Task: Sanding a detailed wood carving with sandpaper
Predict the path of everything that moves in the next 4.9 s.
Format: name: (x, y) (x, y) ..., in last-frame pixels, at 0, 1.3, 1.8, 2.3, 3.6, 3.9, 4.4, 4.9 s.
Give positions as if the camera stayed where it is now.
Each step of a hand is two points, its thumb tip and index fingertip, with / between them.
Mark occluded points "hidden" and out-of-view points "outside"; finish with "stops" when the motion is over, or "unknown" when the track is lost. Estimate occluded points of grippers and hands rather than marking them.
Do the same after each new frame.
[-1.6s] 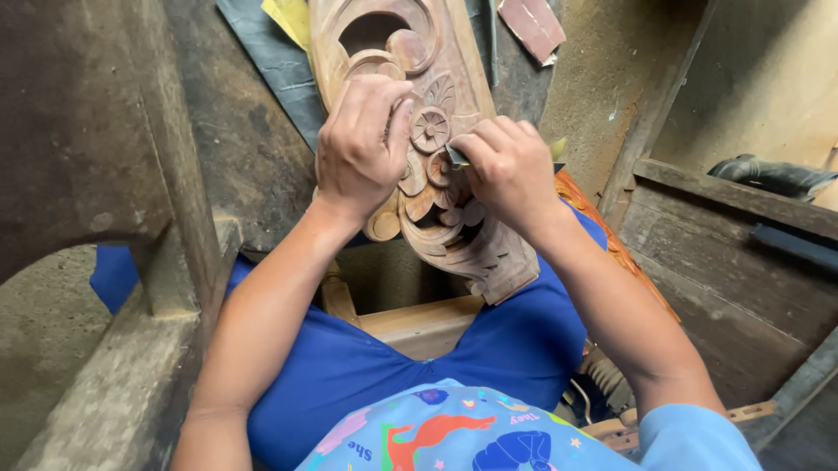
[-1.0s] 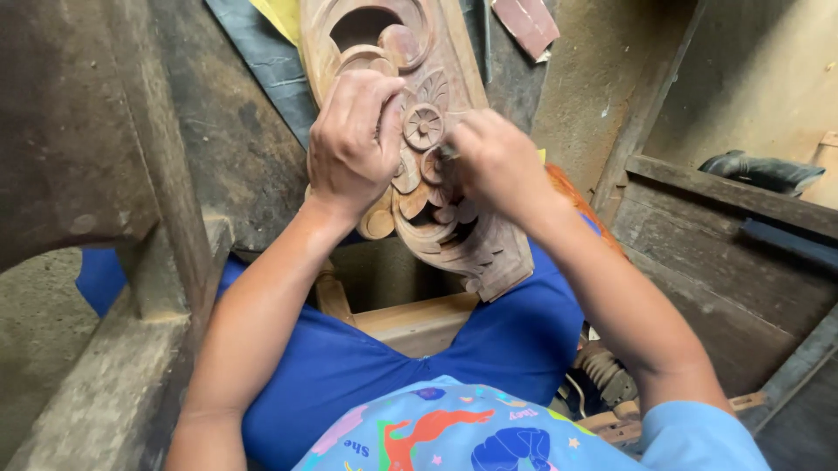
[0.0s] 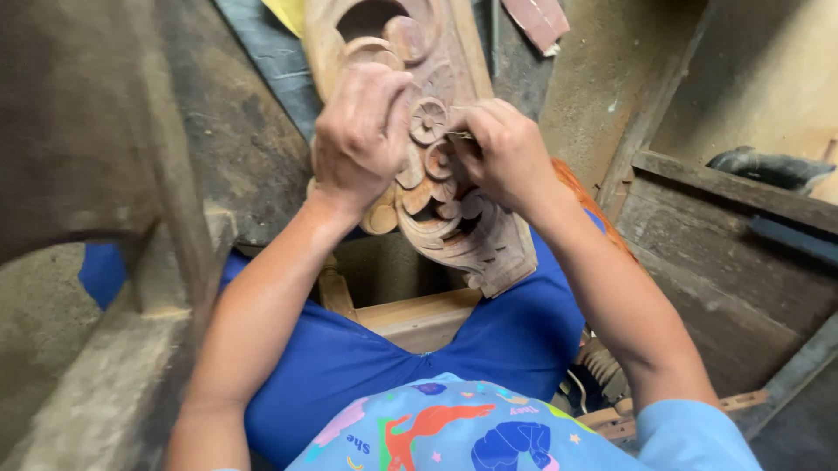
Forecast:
floral carved wooden panel: (427, 120) (456, 164) (448, 158) (439, 160) (434, 133) (435, 139) (438, 149) (435, 149)
folded gray and yellow sandpaper: (460, 133) (515, 67) (475, 114) (484, 175) (523, 97) stops
reddish pink sandpaper piece: (537, 21) (537, 21) (537, 21) (537, 21) (476, 145) (463, 153) (479, 150) (494, 166)
left hand: (405, 91)/(408, 76) (414, 128)/(422, 118) (411, 120)/(417, 111) (399, 114)/(407, 111) (392, 89)/(398, 76) (394, 92)/(400, 82) (398, 99)/(401, 90) (395, 99)/(401, 95)
right hand: (463, 146)/(468, 137) (485, 159)/(472, 150) (492, 130)/(485, 127) (499, 193)/(502, 181) (496, 152)/(494, 137) (478, 160)/(476, 148) (493, 159)/(487, 151) (493, 175)/(496, 166)

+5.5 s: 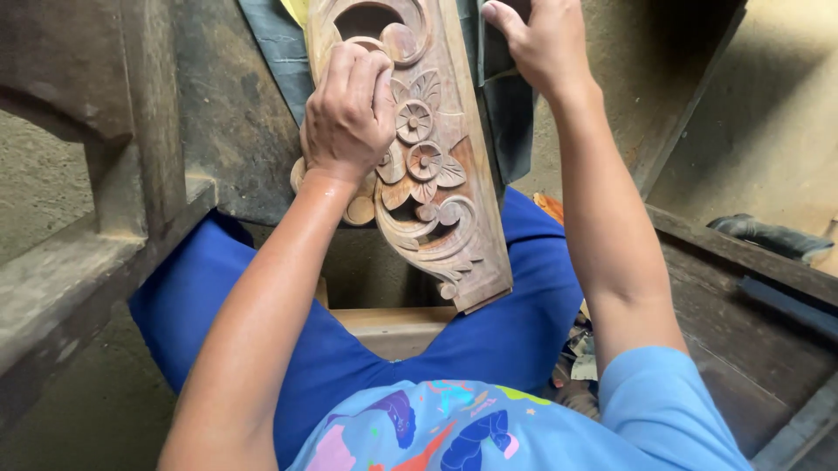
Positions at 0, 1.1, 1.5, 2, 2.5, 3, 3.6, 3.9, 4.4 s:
floral carved wooden panel: (414, 122) (387, 108) (364, 120) (355, 108) (355, 106) (356, 105) (370, 105) stops
folded gray and yellow sandpaper: (511, 124) (292, 216) (296, 166) (306, 157) (316, 164) (316, 180) (322, 173) (245, 154) (239, 145)
left hand: (376, 72)/(381, 67) (315, 194)/(289, 191) (332, 174)/(306, 160) (351, 139)/(342, 126) (354, 154)/(347, 141) (348, 157)/(342, 152) (344, 155)/(350, 136) (367, 141)/(368, 118) (367, 122)/(364, 121)
right hand: (501, 9)/outside (433, 224)/(476, 178) (412, 156)/(429, 125) (389, 115)/(397, 92) (393, 116)/(400, 99) (395, 112)/(403, 95) (409, 110)/(416, 94) stops

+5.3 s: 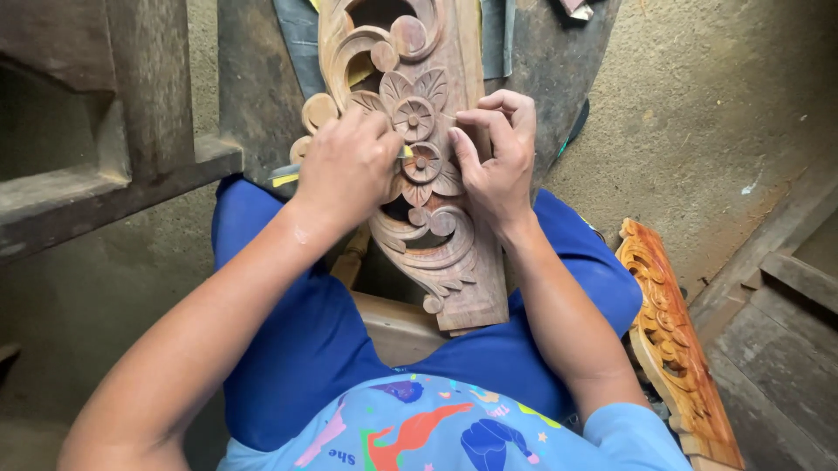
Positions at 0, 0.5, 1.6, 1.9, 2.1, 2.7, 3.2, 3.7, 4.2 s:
floral carved wooden panel: (412, 120) (414, 119) (414, 119) (419, 122) (418, 126) (414, 119) (390, 145) (383, 137) (414, 142)
folded gray and yellow sandpaper: (291, 173) (395, 142) (403, 153) (392, 175) (401, 197) (431, 265) (492, 280) (449, 332) (471, 174)
left hand: (390, 143)/(389, 142) (399, 149)/(387, 144) (400, 157)/(395, 156) (381, 172)/(374, 172) (399, 156)/(390, 152) (434, 264)/(430, 244) (393, 221)/(383, 175) (428, 302)/(432, 294) (307, 101)/(285, 90)
right hand: (450, 126)/(460, 112) (451, 126)/(459, 115) (454, 133)/(462, 122) (461, 133)/(469, 121) (460, 138)/(469, 127) (417, 281)/(425, 242) (499, 255)/(492, 244) (435, 310)/(435, 302) (444, 184)/(460, 174)

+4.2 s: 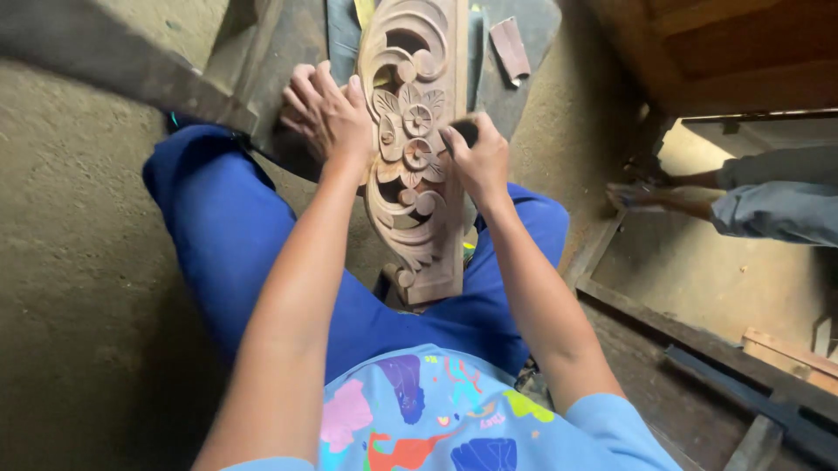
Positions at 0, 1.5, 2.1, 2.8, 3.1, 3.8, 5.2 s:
folded gray and yellow sandpaper: (463, 132) (423, 125) (444, 132) (450, 136) (433, 128) (435, 134) (446, 125)
left hand: (354, 77)/(331, 70) (354, 69)/(322, 54) (345, 64)/(319, 58) (347, 69)/(321, 64) (345, 69)/(319, 64) (344, 63)/(319, 60) (351, 65)/(319, 51)
right hand: (446, 138)/(455, 134) (424, 128)/(426, 123) (433, 140)/(444, 135) (431, 138)/(439, 136) (421, 130)/(429, 124) (421, 128)/(437, 127) (443, 135)/(449, 131)

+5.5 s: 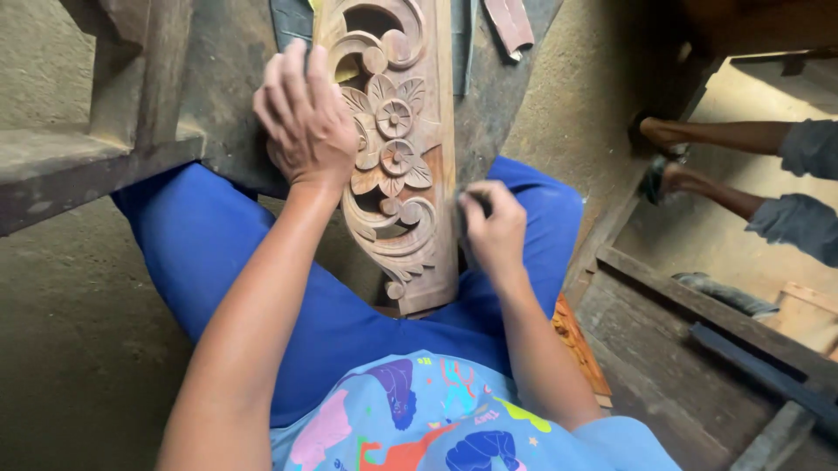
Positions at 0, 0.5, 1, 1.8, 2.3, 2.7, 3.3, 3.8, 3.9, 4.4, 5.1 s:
floral carved wooden panel: (394, 119) (391, 110) (392, 103) (386, 117) (401, 111) (398, 100) (398, 105) (395, 109) (397, 109) (395, 101) (392, 112)
folded gray and yellow sandpaper: (473, 213) (424, 97) (418, 71) (432, 214) (368, 145) (375, 133) (381, 135) (383, 158) (380, 153) (379, 150) (384, 146)
left hand: (334, 84)/(312, 44) (347, 82)/(323, 38) (349, 84)/(324, 38) (369, 159)/(360, 142) (389, 145)/(364, 139) (381, 141)/(375, 133) (381, 148)/(376, 136) (385, 154)/(375, 150) (384, 158)/(377, 148) (385, 154)/(376, 152) (373, 149)/(376, 142)
right hand: (464, 198)/(466, 192) (417, 99)/(427, 98) (408, 89)/(420, 79) (425, 211)/(422, 192) (442, 151)/(453, 133) (430, 138)/(443, 123) (427, 142)/(444, 128) (429, 147)/(445, 129) (431, 146)/(446, 129) (430, 149)/(446, 131) (429, 155)/(443, 139)

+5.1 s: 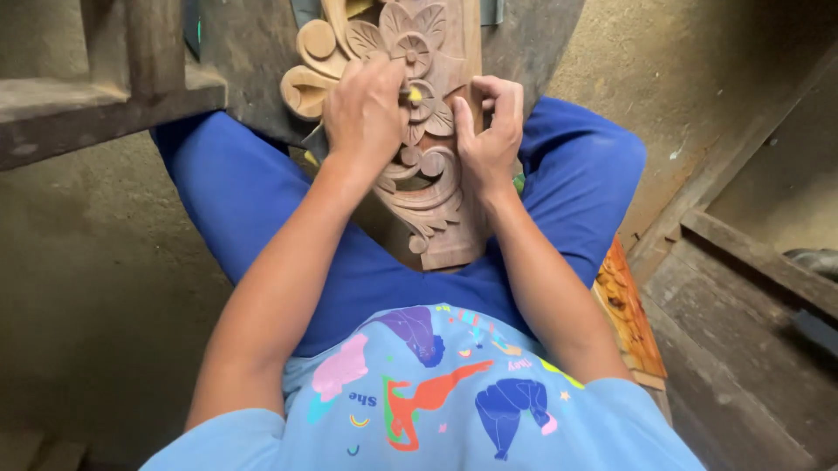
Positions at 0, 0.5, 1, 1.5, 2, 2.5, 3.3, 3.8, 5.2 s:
floral carved wooden panel: (411, 56) (415, 59) (423, 56) (428, 68) (436, 61) (428, 56) (437, 47) (434, 34) (433, 37)
folded gray and yellow sandpaper: (409, 97) (395, 95) (397, 129) (495, 243) (534, 252) (506, 185) (514, 118) (505, 105) (506, 104)
left hand: (398, 101)/(399, 92) (405, 96)/(381, 104) (401, 127)/(390, 122) (455, 190)/(440, 161) (444, 171)/(444, 129) (346, 37)/outside (360, 17)/outside stops
right hand: (458, 106)/(474, 86) (462, 106)/(479, 87) (464, 103)/(489, 84) (484, 238)/(485, 235) (536, 247)/(533, 236) (493, 181)/(507, 179) (491, 113)/(509, 121) (485, 104)/(494, 100) (491, 103)/(492, 94)

